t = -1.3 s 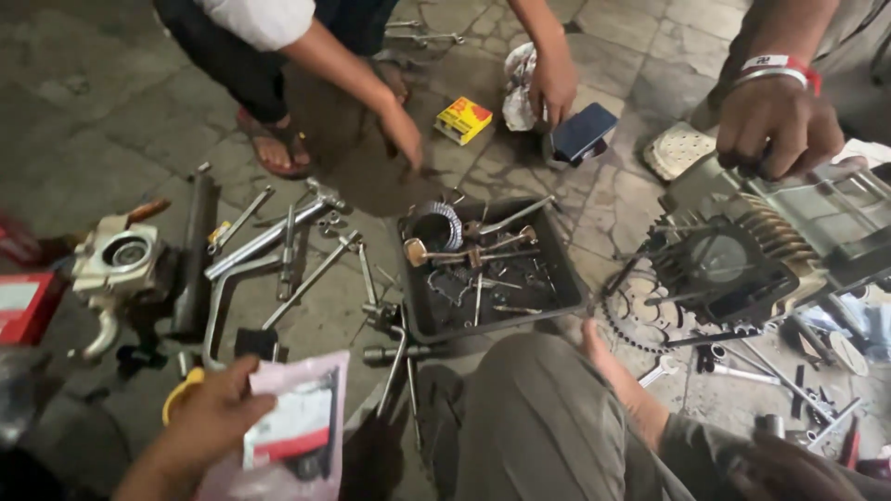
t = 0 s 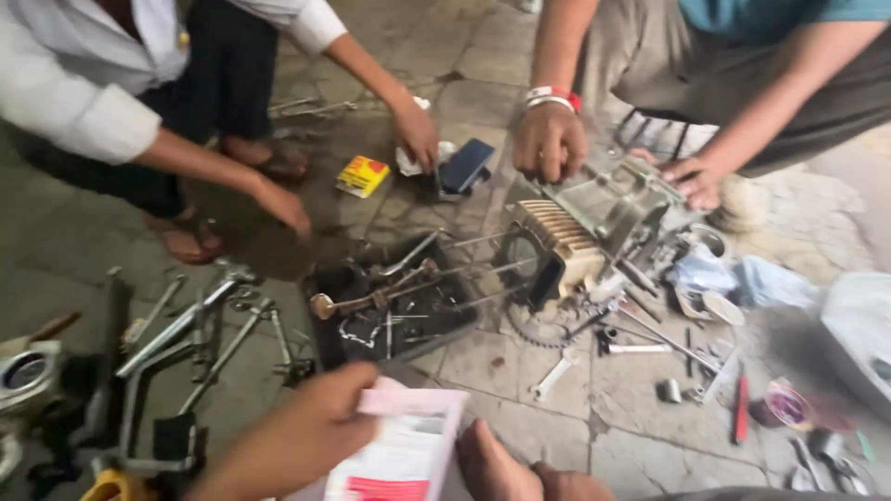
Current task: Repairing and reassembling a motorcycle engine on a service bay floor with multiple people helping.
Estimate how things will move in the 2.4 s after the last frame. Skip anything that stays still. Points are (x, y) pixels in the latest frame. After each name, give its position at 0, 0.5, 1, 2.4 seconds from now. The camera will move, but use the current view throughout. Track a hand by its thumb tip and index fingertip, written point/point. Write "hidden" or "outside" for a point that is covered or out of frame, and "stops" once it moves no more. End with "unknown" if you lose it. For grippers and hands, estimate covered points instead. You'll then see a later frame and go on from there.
pink plastic parts packet with red and white label: (397, 448) (608, 474) (552, 472) (608, 467)
left hand: (378, 429)/(388, 408) (607, 495)/(594, 472) (440, 330)/(437, 323) outside

